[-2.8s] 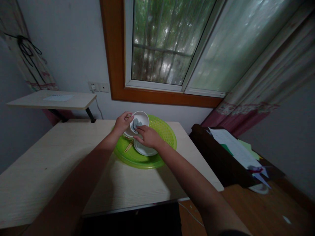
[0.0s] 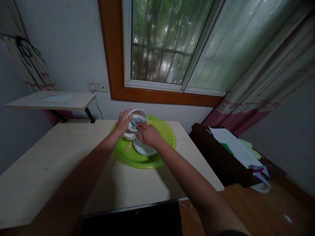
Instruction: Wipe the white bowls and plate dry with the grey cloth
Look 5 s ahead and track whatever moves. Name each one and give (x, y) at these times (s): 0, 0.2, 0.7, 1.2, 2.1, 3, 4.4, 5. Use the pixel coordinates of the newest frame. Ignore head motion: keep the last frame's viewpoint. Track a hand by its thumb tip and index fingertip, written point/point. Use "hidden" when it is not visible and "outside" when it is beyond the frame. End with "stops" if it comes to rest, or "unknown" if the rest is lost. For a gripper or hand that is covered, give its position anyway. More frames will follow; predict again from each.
left hand: (131, 114)/(133, 110) (131, 114)/(133, 109) (134, 116)/(133, 113) (136, 117)/(136, 119) (133, 111)/(132, 111) (132, 113)/(133, 109) (131, 116)/(131, 114) (129, 116)/(130, 112)
right hand: (137, 134)/(135, 127) (142, 129)/(138, 124) (143, 129)/(141, 129) (141, 130)/(139, 128) (142, 128)/(139, 125) (140, 131)/(138, 123) (142, 126)/(140, 124) (137, 137)/(130, 128)

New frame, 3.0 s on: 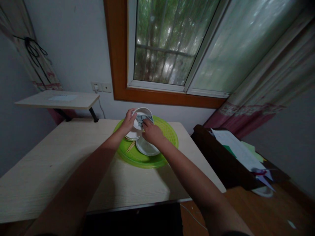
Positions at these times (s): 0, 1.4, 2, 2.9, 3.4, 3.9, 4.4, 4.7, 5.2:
grey cloth: (142, 120) (141, 122) (135, 125) (136, 125) (139, 119) (138, 124) stops
right hand: (143, 131)/(141, 123) (145, 127)/(142, 125) (140, 137)/(133, 128) (139, 135)/(134, 129) (144, 131)/(139, 124) (141, 133)/(135, 129) (145, 128)/(142, 127) (144, 131)/(140, 127) (139, 136)/(136, 127)

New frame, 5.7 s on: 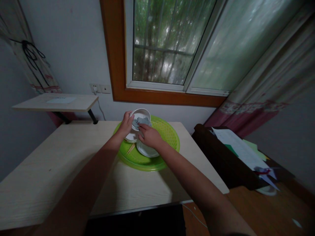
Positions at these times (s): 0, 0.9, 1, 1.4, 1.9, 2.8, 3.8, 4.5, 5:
right hand: (139, 135)/(137, 127) (137, 135)/(139, 125) (135, 138)/(136, 128) (137, 136)/(135, 127) (144, 129)/(142, 127) (136, 137)/(132, 128) (145, 128)/(141, 124) (136, 138)/(135, 125) (140, 135)/(143, 129)

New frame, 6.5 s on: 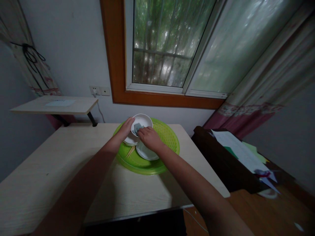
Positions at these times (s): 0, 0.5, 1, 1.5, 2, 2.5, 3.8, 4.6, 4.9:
grey cloth: (138, 128) (143, 123) (141, 130) (135, 128) (139, 129) (135, 130) (140, 126) stops
right hand: (139, 136)/(138, 135) (139, 138)/(137, 126) (141, 135)/(142, 135) (140, 136)/(133, 131) (140, 136)/(141, 134) (138, 142)/(132, 130) (142, 135)/(142, 134) (138, 139)/(136, 133) (141, 136)/(140, 135)

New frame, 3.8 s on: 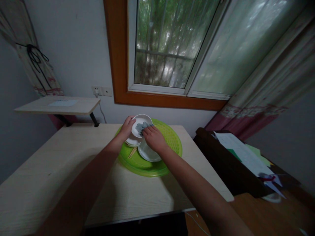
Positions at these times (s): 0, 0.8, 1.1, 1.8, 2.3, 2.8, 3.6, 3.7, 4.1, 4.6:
white bowl: (142, 126) (142, 126) (143, 126) (144, 132) stops
grey cloth: (142, 127) (139, 130) (141, 129) (145, 132) (146, 132) (139, 135) (143, 131) (141, 132) stops
left hand: (135, 120)/(136, 118) (135, 120)/(135, 117) (136, 121)/(137, 118) (141, 125)/(139, 125) (140, 124)/(140, 123) (138, 124)/(138, 121) stops
right hand: (144, 136)/(143, 136) (140, 140)/(138, 134) (143, 137)/(142, 136) (149, 140)/(149, 140) (149, 140)/(148, 140) (138, 140)/(133, 133) (146, 140)/(143, 138) (144, 141)/(140, 139) (139, 139)/(134, 133) (145, 142)/(140, 138)

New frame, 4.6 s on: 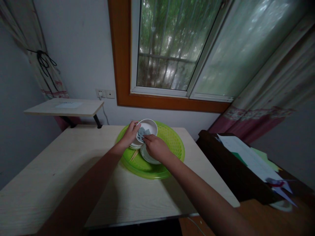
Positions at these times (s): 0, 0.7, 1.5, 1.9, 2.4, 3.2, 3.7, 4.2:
grey cloth: (143, 134) (145, 132) (140, 134) (143, 131) (138, 134) (144, 137) (138, 139) (145, 134)
right hand: (147, 144)/(142, 139) (148, 142)/(145, 140) (138, 144)/(136, 134) (148, 142)/(144, 138) (139, 145)/(133, 136) (149, 145)/(147, 144) (135, 149)/(132, 138) (149, 145)/(146, 141)

